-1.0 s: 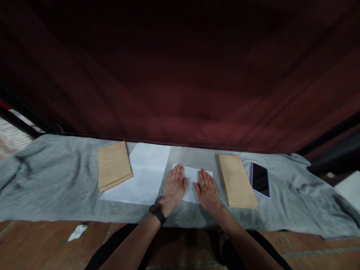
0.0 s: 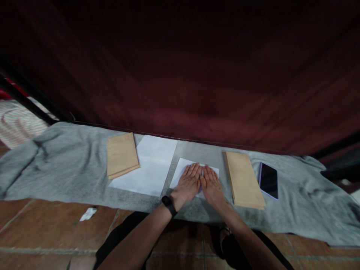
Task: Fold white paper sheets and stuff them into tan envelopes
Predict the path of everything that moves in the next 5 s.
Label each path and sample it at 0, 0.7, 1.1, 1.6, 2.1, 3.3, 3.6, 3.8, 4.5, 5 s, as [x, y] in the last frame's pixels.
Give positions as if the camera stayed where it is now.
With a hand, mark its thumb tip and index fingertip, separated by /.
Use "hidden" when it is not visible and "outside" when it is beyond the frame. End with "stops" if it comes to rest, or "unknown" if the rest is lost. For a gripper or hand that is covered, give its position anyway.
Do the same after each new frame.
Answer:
folded white paper sheet: [196, 178] [196, 178] [196, 178] [196, 183] [201, 177] [203, 161] [199, 170] [195, 172] stops
left hand: [199, 180]/[202, 168] [190, 176]/[189, 163] [189, 175]/[187, 164] [182, 171]/[183, 156] [179, 154]/[173, 145] [177, 150]/[186, 155] [184, 169]/[184, 161] [181, 171]/[178, 156] [197, 183]/[200, 171] [198, 184]/[198, 171]
right hand: [203, 179]/[203, 169] [206, 182]/[210, 169] [205, 179]/[208, 168] [205, 172]/[203, 164] [210, 164]/[211, 167] [213, 174]/[203, 166] [199, 188]/[191, 179] [197, 187]/[192, 177] [201, 184]/[198, 172] [205, 183]/[204, 170]

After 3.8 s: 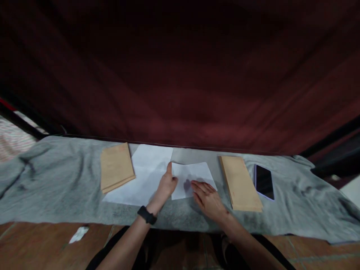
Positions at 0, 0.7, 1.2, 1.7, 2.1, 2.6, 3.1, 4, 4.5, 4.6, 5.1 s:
folded white paper sheet: [192, 179] [191, 178] [191, 178] [191, 178] [191, 178] [191, 178] [192, 179] [189, 179] [185, 179] [185, 180] [195, 179]
left hand: [178, 179]/[174, 163] [194, 190]/[197, 177] [196, 191]/[195, 178] [193, 190]/[194, 177] [189, 187]/[191, 174] [186, 185]/[183, 173] [187, 186]/[182, 174] [176, 176]/[174, 166] [176, 174]/[173, 166] [180, 178]/[179, 168] [178, 172]/[181, 165]
right hand: [195, 194]/[189, 184] [199, 191]/[195, 179] [203, 189]/[201, 176] [197, 184]/[194, 173] [195, 179]/[194, 169] [203, 178]/[207, 168] [209, 177]/[211, 171] unknown

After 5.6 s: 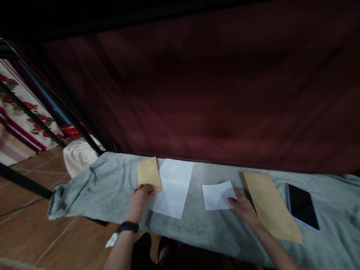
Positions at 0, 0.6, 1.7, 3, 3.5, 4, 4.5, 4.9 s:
tan envelope: [148, 174] [150, 174] [198, 196] [209, 200] [204, 192] [211, 199] [204, 199] [193, 194]
left hand: [153, 191]/[149, 189] [151, 191]/[154, 187] [208, 222]/[209, 187] [213, 216]/[222, 191] [205, 204]/[210, 181] [209, 213]/[220, 191] [203, 209]/[213, 188] [189, 206]/[194, 181]
right hand: [230, 198]/[229, 191] [231, 198]/[231, 185] [219, 206]/[212, 199] unknown

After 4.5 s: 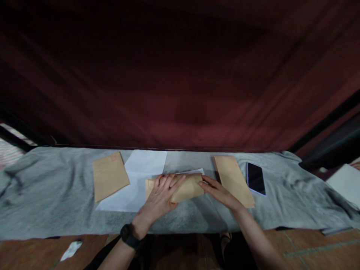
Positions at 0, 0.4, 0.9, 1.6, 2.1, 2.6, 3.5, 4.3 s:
folded white paper sheet: [193, 172] [195, 183] [193, 182] [195, 170] [196, 173] [196, 173] [196, 178] [195, 176]
tan envelope: [175, 189] [164, 186] [160, 188] [158, 183] [159, 183] [161, 183] [166, 185] [171, 185]
left hand: [175, 198]/[184, 177] [160, 198]/[165, 172] [157, 202]/[163, 173] [157, 195]/[161, 169] [158, 195]/[161, 170] [160, 197]/[165, 171] [165, 199]/[170, 173] [168, 199]/[174, 173]
right hand: [200, 184]/[197, 180] [204, 175]/[204, 175] [200, 182]/[203, 179] [207, 169]/[208, 171] [208, 170]/[209, 173] [206, 172]/[208, 175] [200, 175]/[199, 180] [193, 182]/[192, 186]

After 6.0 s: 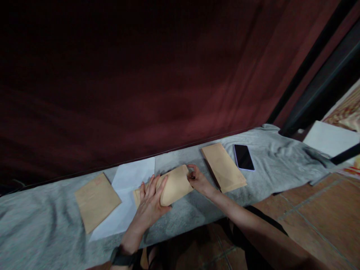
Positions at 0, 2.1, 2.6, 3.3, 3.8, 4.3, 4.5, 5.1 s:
tan envelope: [165, 189] [177, 172] [181, 175] stops
right hand: [186, 181]/[185, 169] [189, 187]/[193, 185] [193, 187]/[195, 183] [183, 189]/[178, 182] [176, 174]/[173, 167] [174, 167]/[172, 159] [174, 175]/[171, 167] [178, 176]/[174, 169]

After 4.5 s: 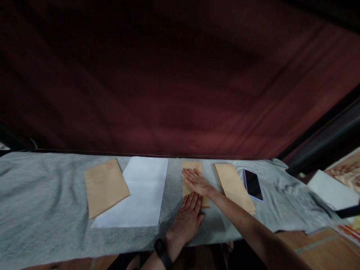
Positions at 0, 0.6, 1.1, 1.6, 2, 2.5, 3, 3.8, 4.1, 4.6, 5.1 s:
tan envelope: [194, 184] [194, 184] [194, 184] [195, 183] [195, 182] [195, 183] [196, 182] [196, 182] [196, 182] [196, 180] [203, 176]
left hand: [204, 216]/[203, 200] [203, 217]/[203, 201] [197, 212]/[202, 201] [191, 209]/[197, 199] [187, 205]/[194, 199] [185, 202]/[190, 195] [198, 217]/[201, 203] [193, 222]/[196, 205] [190, 213]/[191, 203] [190, 202]/[186, 187] [203, 195]/[199, 190]
right hand: [186, 181]/[182, 173] [190, 183]/[185, 176] [191, 185]/[189, 174] [201, 209]/[196, 198] [201, 202]/[196, 198] [198, 222]/[194, 204] [206, 221]/[202, 204] [201, 224]/[197, 206] [205, 214]/[199, 205] [200, 207]/[198, 202] [211, 191]/[209, 192]

